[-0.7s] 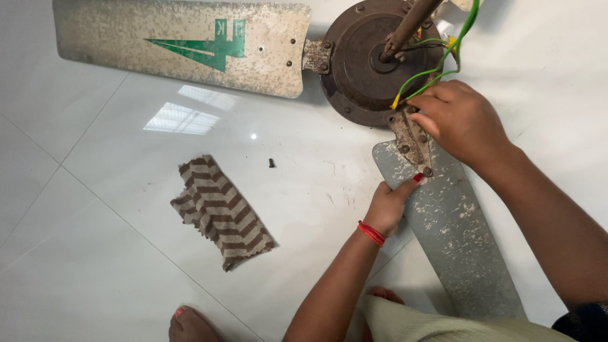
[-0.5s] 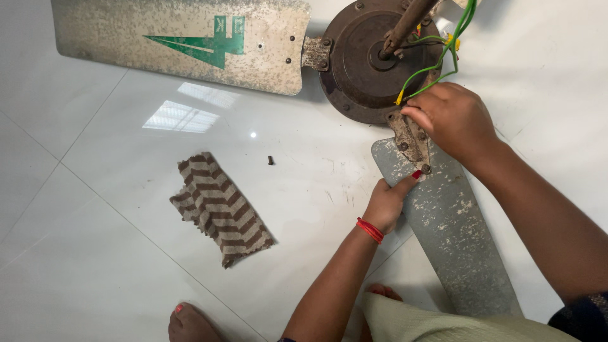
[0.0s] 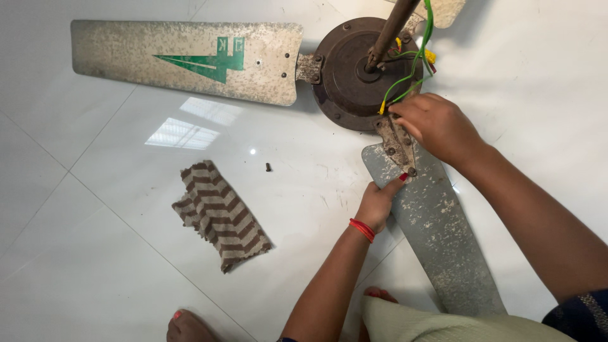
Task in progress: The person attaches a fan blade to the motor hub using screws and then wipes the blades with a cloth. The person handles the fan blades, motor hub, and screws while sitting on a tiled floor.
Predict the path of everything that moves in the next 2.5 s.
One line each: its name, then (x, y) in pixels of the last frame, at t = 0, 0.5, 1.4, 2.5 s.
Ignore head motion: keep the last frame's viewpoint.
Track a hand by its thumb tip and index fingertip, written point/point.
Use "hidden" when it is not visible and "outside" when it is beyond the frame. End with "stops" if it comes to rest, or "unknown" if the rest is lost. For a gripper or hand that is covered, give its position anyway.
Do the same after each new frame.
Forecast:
left hand: (399, 178)/(398, 183) (402, 178)/(404, 180) (404, 178)/(409, 180) (407, 177)/(413, 181)

